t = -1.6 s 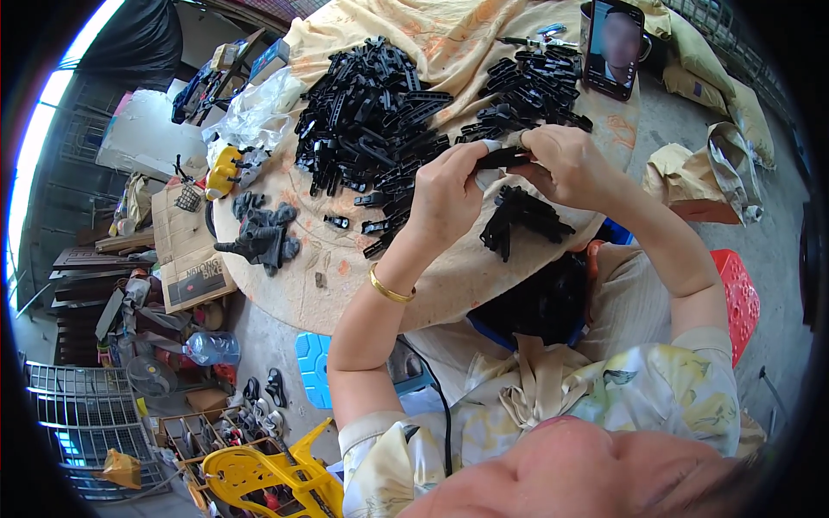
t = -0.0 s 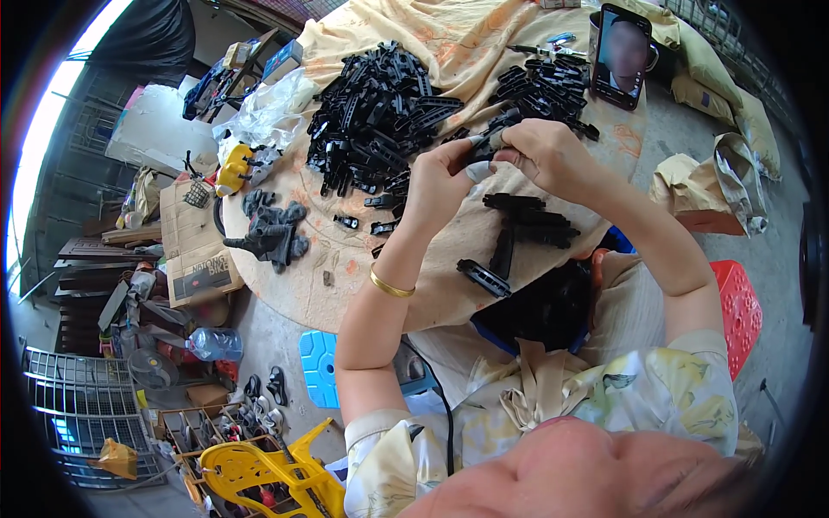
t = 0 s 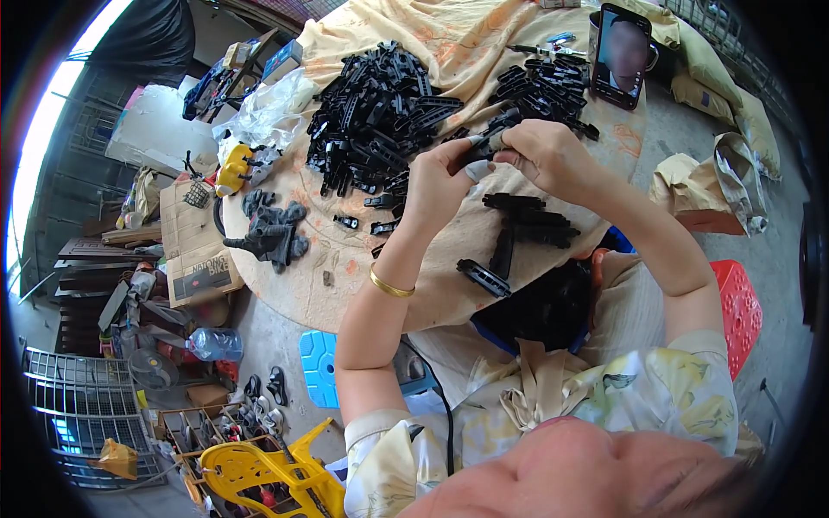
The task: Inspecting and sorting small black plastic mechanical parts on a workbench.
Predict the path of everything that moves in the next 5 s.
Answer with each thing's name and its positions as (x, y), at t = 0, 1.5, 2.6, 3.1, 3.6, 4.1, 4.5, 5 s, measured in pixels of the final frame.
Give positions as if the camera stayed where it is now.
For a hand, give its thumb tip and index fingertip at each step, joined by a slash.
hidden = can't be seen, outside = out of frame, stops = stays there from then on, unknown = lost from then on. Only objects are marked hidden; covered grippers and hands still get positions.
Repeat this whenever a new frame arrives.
black plastic clip part: (481, 149) (514, 180) stops
black plastic clip part: hidden hidden (419, 152) (434, 164) (477, 212) (479, 235) stops
black plastic clip part: hidden hidden hidden hidden hidden hidden (407, 144) (424, 150)
left hand: (489, 163)/(481, 148) (443, 103)/(440, 102) (430, 166)/(427, 146) (436, 179)/(434, 156) (477, 223)/(479, 199) (445, 121)/(437, 109) (397, 128)/(408, 125) (423, 153)/(424, 139)
right hand: (500, 163)/(511, 148) (488, 141)/(484, 130) (439, 167)/(433, 137) (459, 181)/(452, 159) (471, 161)/(458, 144) (472, 153)/(458, 137) (444, 152)/(427, 140) (441, 152)/(442, 140)

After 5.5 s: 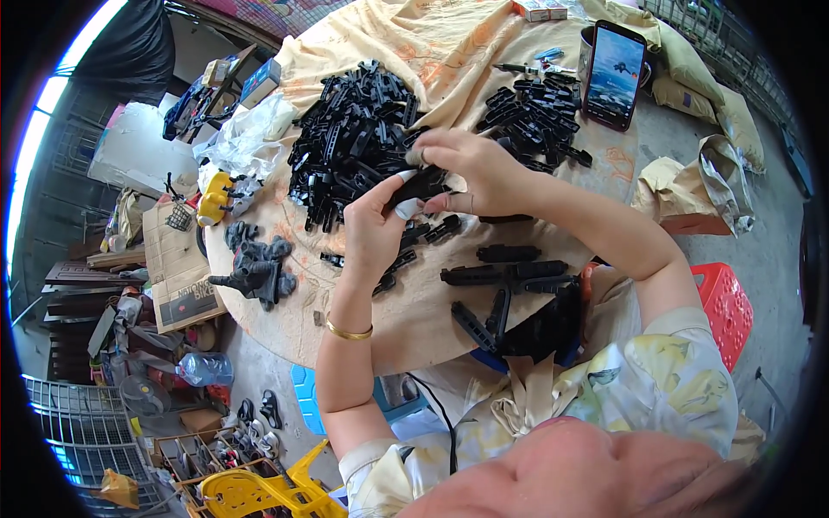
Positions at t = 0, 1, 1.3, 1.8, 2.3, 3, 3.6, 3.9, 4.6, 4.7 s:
black plastic clip part: (417, 189) (455, 232) (479, 258) stops
black plastic clip part: hidden hidden hidden (386, 153) (417, 198) (414, 192) (410, 197) (414, 202) stops
left hand: (412, 202)/(408, 175) (448, 251)/(446, 224) (421, 231)/(437, 209) (378, 175)/(379, 159) (403, 189)/(422, 190) (415, 194)/(420, 185) (413, 207)/(412, 188) (416, 212)/(413, 193) (423, 217)/(416, 191) (426, 217)/(419, 191)
right hand: (428, 198)/(431, 166) (440, 186)/(429, 175) (459, 233)/(447, 220) (435, 181)/(426, 165) (433, 199)/(426, 181) (433, 200)/(433, 186) (436, 203)/(433, 186) (424, 200)/(425, 170) (444, 218)/(444, 198) (443, 217)/(445, 195)

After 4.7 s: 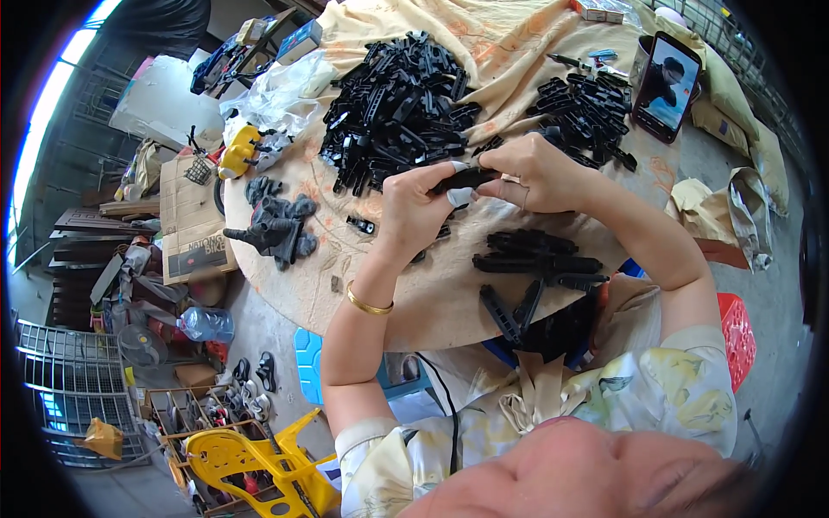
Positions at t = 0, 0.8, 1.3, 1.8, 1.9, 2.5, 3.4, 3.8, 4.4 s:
black plastic clip part: (464, 179) (523, 257) stops
black plastic clip part: hidden hidden hidden (400, 104) (430, 143) (455, 162) (459, 170) stops
left hand: (466, 193)/(461, 166) (505, 251)/(523, 222) (410, 106)/(390, 93) (419, 118)/(400, 102) (432, 145)/(428, 131) (430, 158)/(452, 152) (458, 181)/(453, 157) (458, 187)/(452, 163) (467, 187)/(458, 167)
right hand: (485, 195)/(489, 174) (484, 192)/(474, 174) (477, 221)/(466, 204) (474, 176)/(464, 156) (476, 172)/(466, 148) (480, 177)/(474, 161) (476, 187)/(472, 160) (476, 194)/(481, 165) (481, 187)/(480, 165)

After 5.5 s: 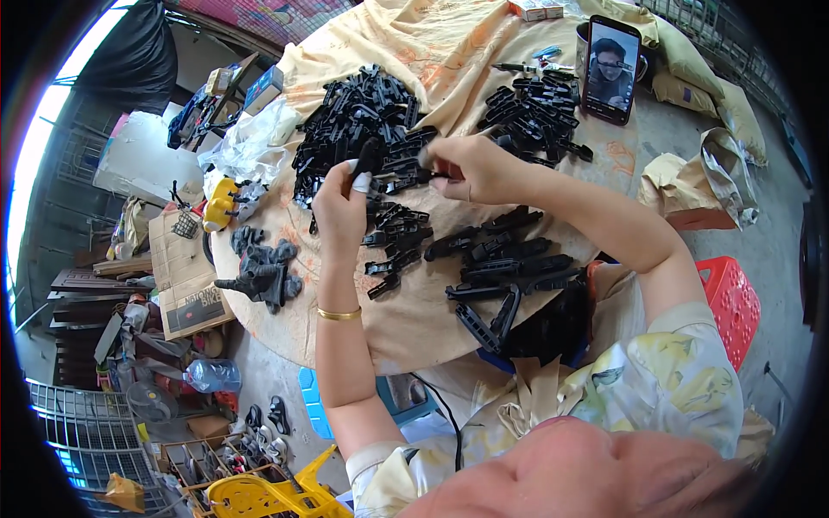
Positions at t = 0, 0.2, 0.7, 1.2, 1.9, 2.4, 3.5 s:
black plastic clip part: (367, 159) (415, 196) (433, 189) (429, 190) (439, 203) (462, 256) (462, 256)
left hand: (361, 179)/(360, 167) (405, 186)/(414, 182) (417, 201)/(420, 184) (423, 204)/(415, 183) (436, 216)/(429, 195) (355, 206)/(350, 189) (418, 193)/(424, 178)
right hand: (437, 191)/(435, 171) (432, 180)/(424, 161) (433, 203)/(421, 182) (444, 212)/(443, 184) (450, 215)/(448, 193) (447, 185)/(439, 167) (436, 193)/(436, 186)

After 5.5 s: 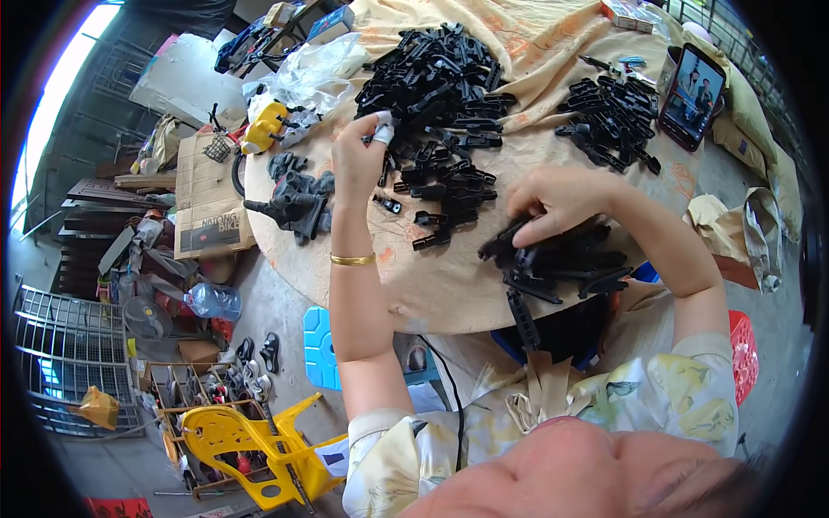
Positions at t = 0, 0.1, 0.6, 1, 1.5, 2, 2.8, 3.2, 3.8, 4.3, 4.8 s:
black plastic clip part: hidden hidden hidden (466, 145) (477, 137) (475, 139) (488, 144) (488, 145) (513, 234) hidden hidden
left hand: (398, 128)/(395, 114) (406, 134)/(409, 119) (420, 143)/(425, 127) (457, 127)/(474, 125) (478, 149)/(478, 120) (480, 146)/(470, 130) (485, 158)/(480, 130) (490, 155)/(484, 135) (499, 273)/(497, 218) (517, 157)/(490, 123) (476, 107)/(475, 94)
right hand: (524, 242)/(523, 223) (521, 231)/(525, 220) (502, 178)/(490, 163) (499, 137)/(490, 130) (499, 134)/(493, 137) (499, 146)/(499, 141) (502, 169)/(508, 142) (504, 167)/(512, 147) (497, 204)/(485, 188) (538, 108)/(540, 94) (503, 191)/(488, 176)

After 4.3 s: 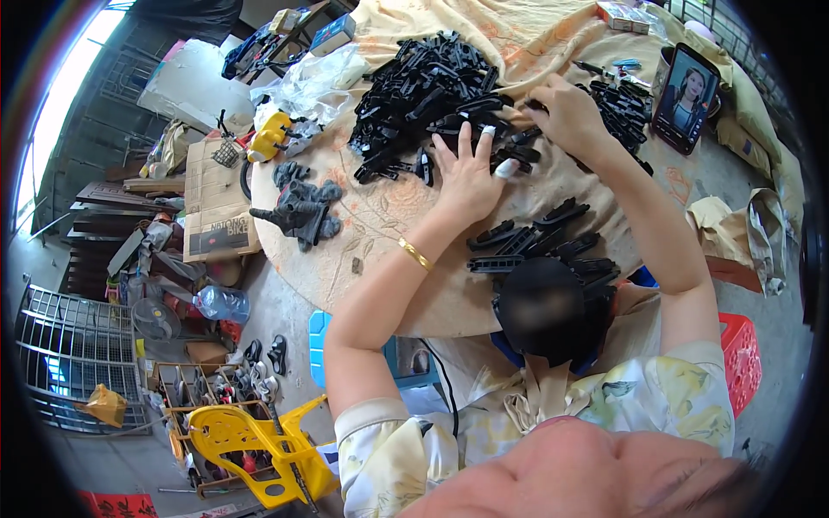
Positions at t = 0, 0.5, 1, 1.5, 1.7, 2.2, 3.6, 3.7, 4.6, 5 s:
black plastic clip part: hidden hidden (451, 150) (470, 151) (473, 155) (472, 156) (501, 210) stops
left hand: (511, 164)/(485, 132) (471, 116)/(470, 103) (475, 171)/(463, 131) (490, 172)/(457, 124) (474, 159)/(463, 140) (469, 163)/(463, 139) (445, 119)/(439, 109) (420, 109)/(414, 101) (467, 173)/(480, 153) (473, 178)/(468, 152)
right hand: (530, 115)/(533, 101) (496, 198)/(481, 183) (484, 156)/(473, 139) (487, 168)/(482, 154) (487, 169)/(483, 151) (478, 179)/(477, 150) (501, 183)/(499, 173) (497, 180)/(501, 171) (487, 172)/(477, 154) (488, 180)/(483, 155)

